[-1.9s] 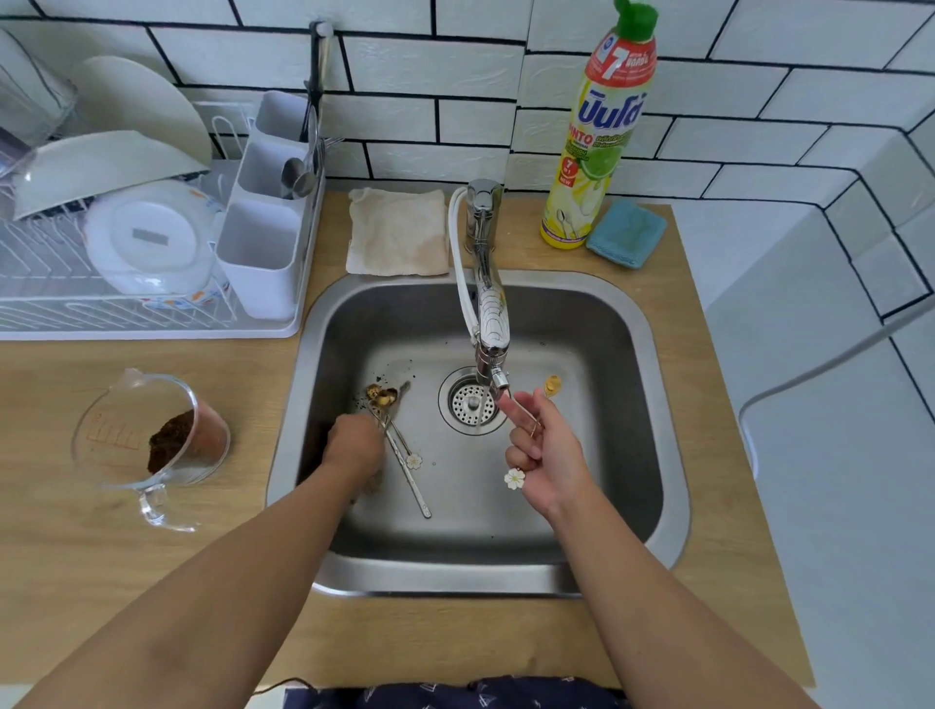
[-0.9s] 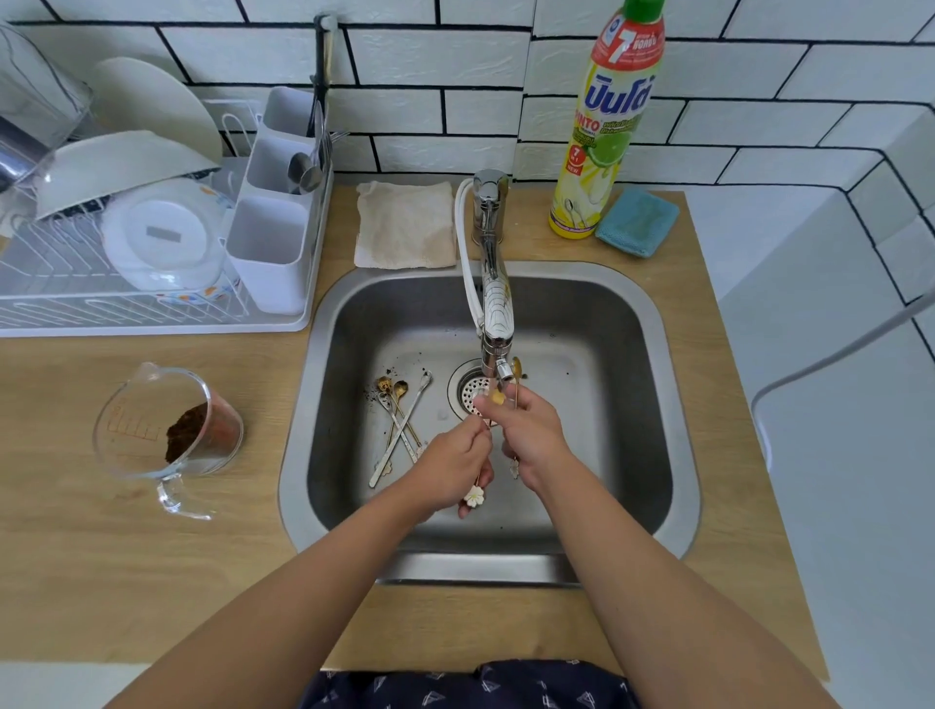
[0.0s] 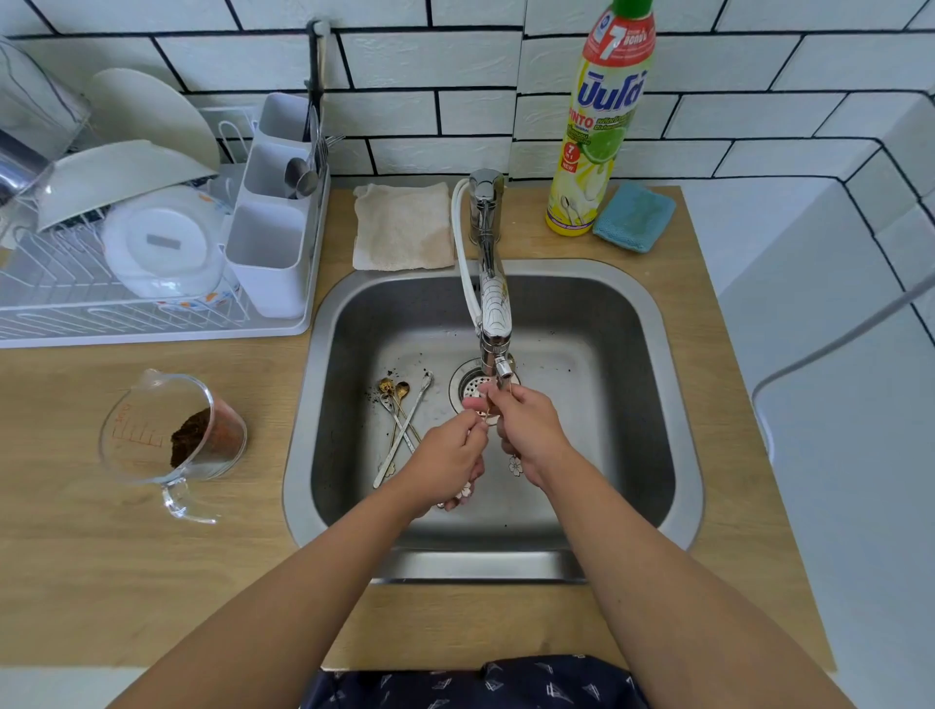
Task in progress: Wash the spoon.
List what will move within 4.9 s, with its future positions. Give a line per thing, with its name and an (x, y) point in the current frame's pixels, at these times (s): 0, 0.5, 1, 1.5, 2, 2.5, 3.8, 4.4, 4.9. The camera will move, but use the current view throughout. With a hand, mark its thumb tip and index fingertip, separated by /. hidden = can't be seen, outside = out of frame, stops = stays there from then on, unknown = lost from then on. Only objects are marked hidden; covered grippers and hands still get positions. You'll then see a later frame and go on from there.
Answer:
gold spoon with flower handle: (514, 415) (514, 414) (513, 414) (513, 412) (515, 415) (516, 418) (567, 401) (574, 398) (541, 401)
gold spoon with flower handle: (479, 439) (469, 433) (468, 431) (470, 423) (468, 422) (466, 417) (530, 377) (530, 380) (485, 393)
left hand: (484, 421)/(484, 444) (477, 410)/(482, 436) (476, 416)/(479, 441) (469, 427)/(475, 440) (467, 415)/(475, 432) (471, 414)/(482, 429) (495, 382)/(502, 390) (505, 399)/(518, 407) (459, 411)/(469, 433)
right hand: (488, 387)/(478, 393) (486, 389)/(479, 388) (475, 392)/(478, 388) (479, 389)/(485, 404) (487, 385)/(475, 389) (478, 391)/(476, 395) (538, 367)/(538, 372) (551, 359)/(545, 368) (506, 373)/(510, 373)

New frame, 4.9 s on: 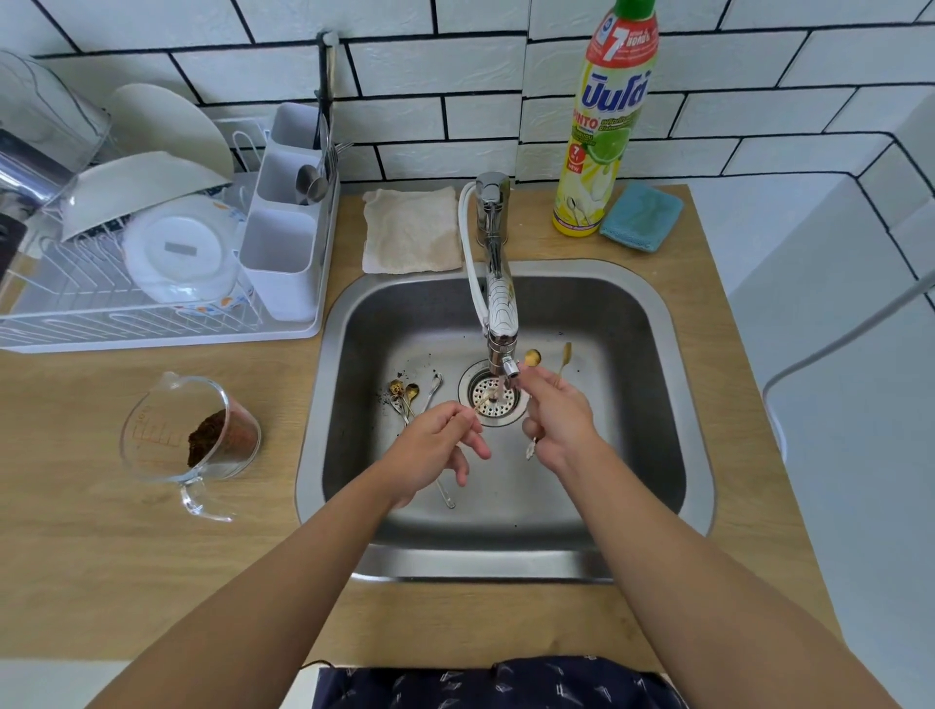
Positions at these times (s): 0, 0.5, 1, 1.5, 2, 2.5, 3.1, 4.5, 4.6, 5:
gold spoon with flower handle: (549, 401) (524, 418) (533, 408) (520, 420) (534, 400) (535, 405) (527, 405) (551, 408) (557, 403) (566, 399)
gold spoon with flower handle: (494, 393) (495, 390) (494, 389) (487, 398) (490, 399) (492, 401) (473, 432) (530, 383) (535, 380) (544, 374)
left hand: (467, 411)/(478, 432) (478, 405)/(484, 430) (478, 399)/(487, 427) (474, 409)/(466, 430) (484, 407)/(472, 438) (482, 405)/(483, 436) (462, 451)/(457, 479) (495, 386)/(501, 394) (502, 382)/(511, 390) (506, 380)/(520, 384)
right hand: (514, 373)/(518, 373) (485, 394)/(488, 394) (494, 382)/(497, 381) (475, 394)/(478, 394) (503, 377)/(498, 376) (500, 381)/(501, 381) (493, 388)/(495, 393) (524, 378)/(518, 378) (534, 372)/(526, 375) (543, 366)/(536, 370)

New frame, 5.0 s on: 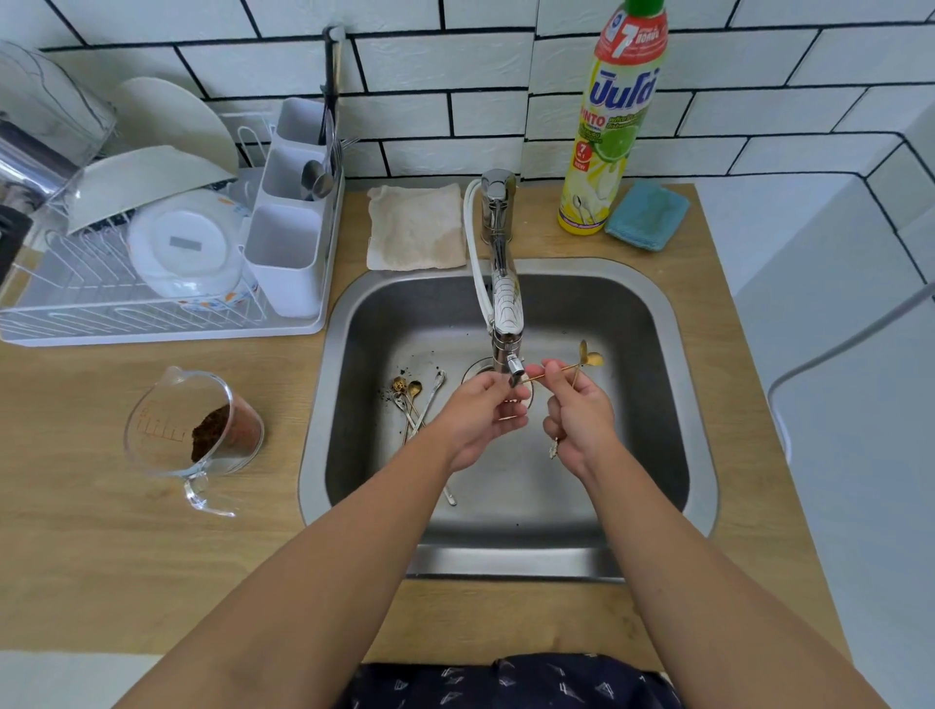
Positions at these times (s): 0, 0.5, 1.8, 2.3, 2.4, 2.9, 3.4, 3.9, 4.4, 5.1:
gold spoon with flower handle: (570, 398) (569, 395) (536, 404) (520, 401) stops
gold spoon with flower handle: (548, 373) (550, 369) (489, 414) (468, 434) (470, 431) (469, 436) (461, 424) (464, 426) (459, 418) (467, 424)
left hand: (510, 379)/(524, 383) (508, 377)/(522, 374) (475, 437)/(475, 447) (460, 464)/(455, 472) (461, 460)/(457, 469) (461, 465)/(456, 475) (451, 432)/(436, 462) (453, 435)/(444, 466) (448, 422)/(439, 448) (471, 430)/(476, 457)
right hand: (546, 365)/(540, 369) (549, 363)/(541, 366) (498, 381)/(507, 374) (491, 388)/(483, 396) (499, 379)/(486, 389) (496, 389)/(489, 392) (486, 385)/(488, 382) (505, 378)/(490, 384) (491, 380)/(495, 393) (486, 385)/(486, 386)

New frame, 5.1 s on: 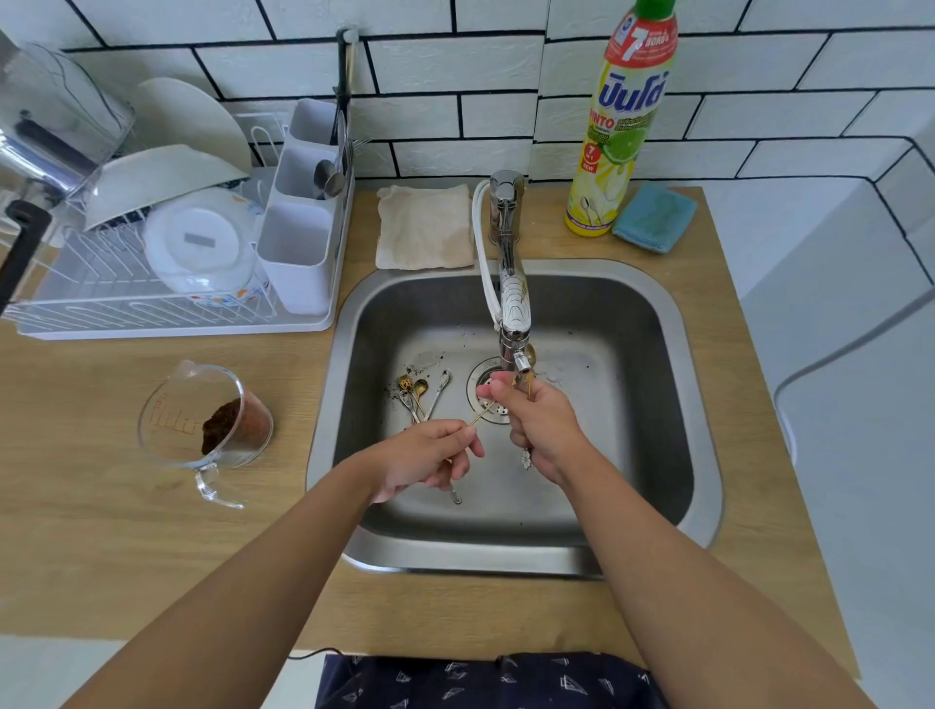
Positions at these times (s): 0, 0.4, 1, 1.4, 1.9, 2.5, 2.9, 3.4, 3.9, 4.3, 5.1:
gold spoon with flower handle: (529, 405) (581, 381) (569, 379) (572, 406) (556, 422) (526, 413) (528, 410) (533, 411) (530, 409) (534, 412) (527, 419)
gold spoon with flower handle: (473, 422) (554, 363) (564, 366) (568, 392) (550, 411) (521, 406) (522, 402) (528, 403) (525, 401) (528, 405) (522, 408)
long silver spoon: (431, 411) (431, 411) (431, 411) (424, 406) (450, 452) (462, 431) stops
left hand: (477, 428)/(481, 455) (514, 378)/(521, 382) (531, 409)/(504, 417) (425, 428)/(420, 412) (462, 437)/(463, 442) (474, 435)/(475, 444) (474, 427)/(475, 440) (472, 414)/(482, 449) (478, 418)/(472, 439) (478, 419)/(471, 443) (475, 416)/(477, 446)
right hand: (493, 384)/(492, 385) (562, 345)/(552, 352) (564, 357)/(543, 364) (557, 375)/(548, 372) (519, 394)/(527, 395) (499, 385)/(488, 391) (496, 383)/(487, 388) (510, 373)/(497, 391) (511, 375)/(495, 382) (504, 380)/(491, 389) (497, 384)/(488, 398)

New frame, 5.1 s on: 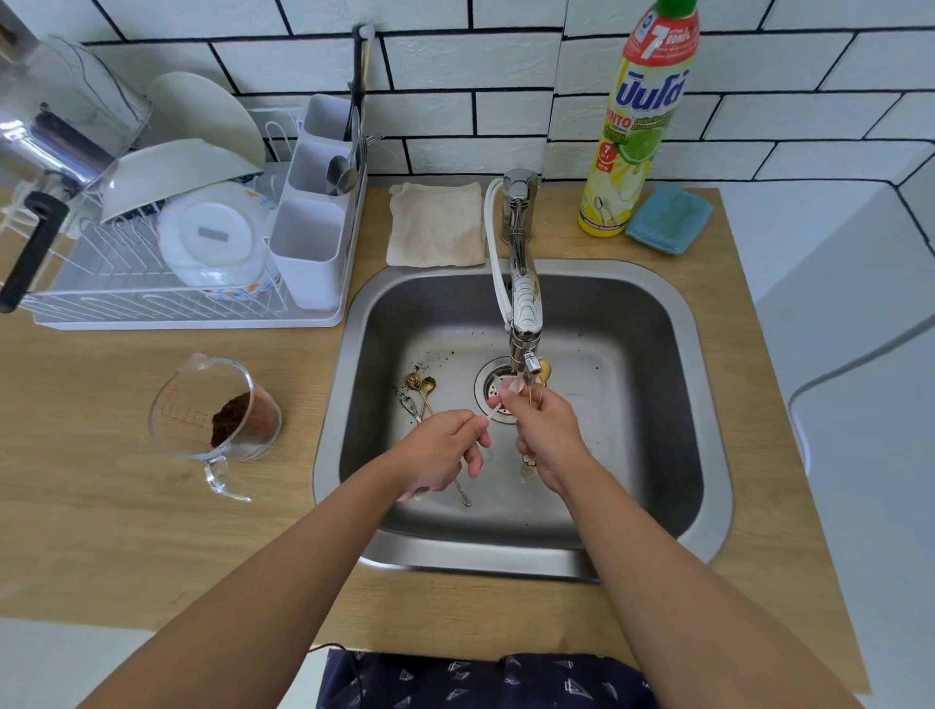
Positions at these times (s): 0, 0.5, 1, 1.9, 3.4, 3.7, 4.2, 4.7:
gold spoon with flower handle: (535, 420) (541, 414) (614, 395) (597, 393) (551, 415) (572, 404) (576, 402) (617, 396)
gold spoon with flower handle: (530, 409) (536, 403) (614, 381) (596, 380) (545, 402) (569, 391) (574, 389) (616, 382)
long silver spoon: (473, 430) (478, 430) (574, 372) (559, 373) (485, 413) (503, 405) (532, 387) (574, 375)
left hand: (483, 415)/(484, 446) (488, 415)/(489, 446) (532, 380)/(529, 398) (530, 372)/(524, 403) (491, 411)/(491, 425) (488, 413)/(487, 430) (495, 398)/(503, 422) (528, 384)/(539, 391)
right hand: (506, 384)/(496, 398) (522, 374)/(501, 394) (597, 356)/(580, 365) (577, 354)/(568, 366) (504, 393)/(508, 393) (536, 371)/(534, 379) (544, 365)/(547, 380) (591, 354)/(579, 366)

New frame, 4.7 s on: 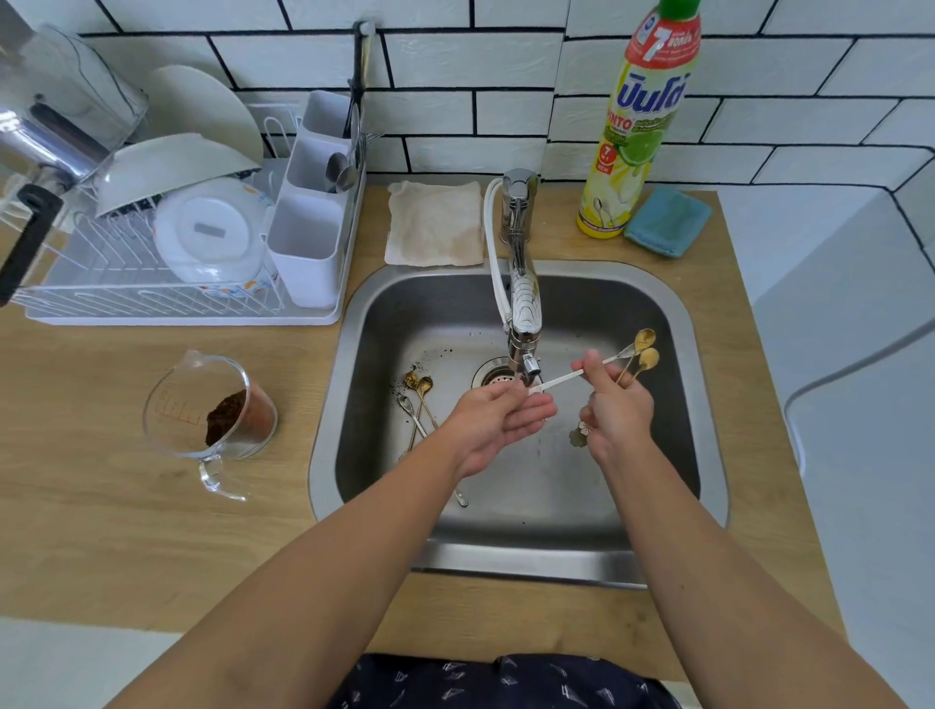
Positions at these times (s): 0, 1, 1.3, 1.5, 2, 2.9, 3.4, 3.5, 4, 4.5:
gold spoon with flower handle: (614, 398) (596, 396) (603, 394) (608, 393) (536, 422) (540, 413) (538, 417) stops
gold spoon with flower handle: (614, 383) (595, 382) (601, 381) (608, 380) (532, 409) (535, 404) (533, 406) (532, 404) (532, 400) (526, 406)
long silver spoon: (571, 376) (563, 373) (571, 368) (576, 367) (483, 408) (470, 424) (469, 425) (468, 425) (466, 435) (478, 425)
left hand: (526, 384)/(536, 392) (511, 395)/(521, 392) (524, 381)/(529, 384) (519, 389)/(530, 384) (488, 406)/(491, 428) (474, 423)/(471, 446) (482, 408)/(465, 453) (482, 406)/(463, 453) (485, 407)/(464, 445) (495, 401)/(498, 431)
right hand: (588, 355)/(576, 367) (575, 360)/(563, 367) (584, 357)/(573, 364) (586, 352)/(577, 359) (498, 392)/(502, 398) (519, 379)/(500, 393) (517, 374)/(508, 396) (506, 379)/(500, 391) (510, 377)/(497, 379) (497, 384)/(493, 397)

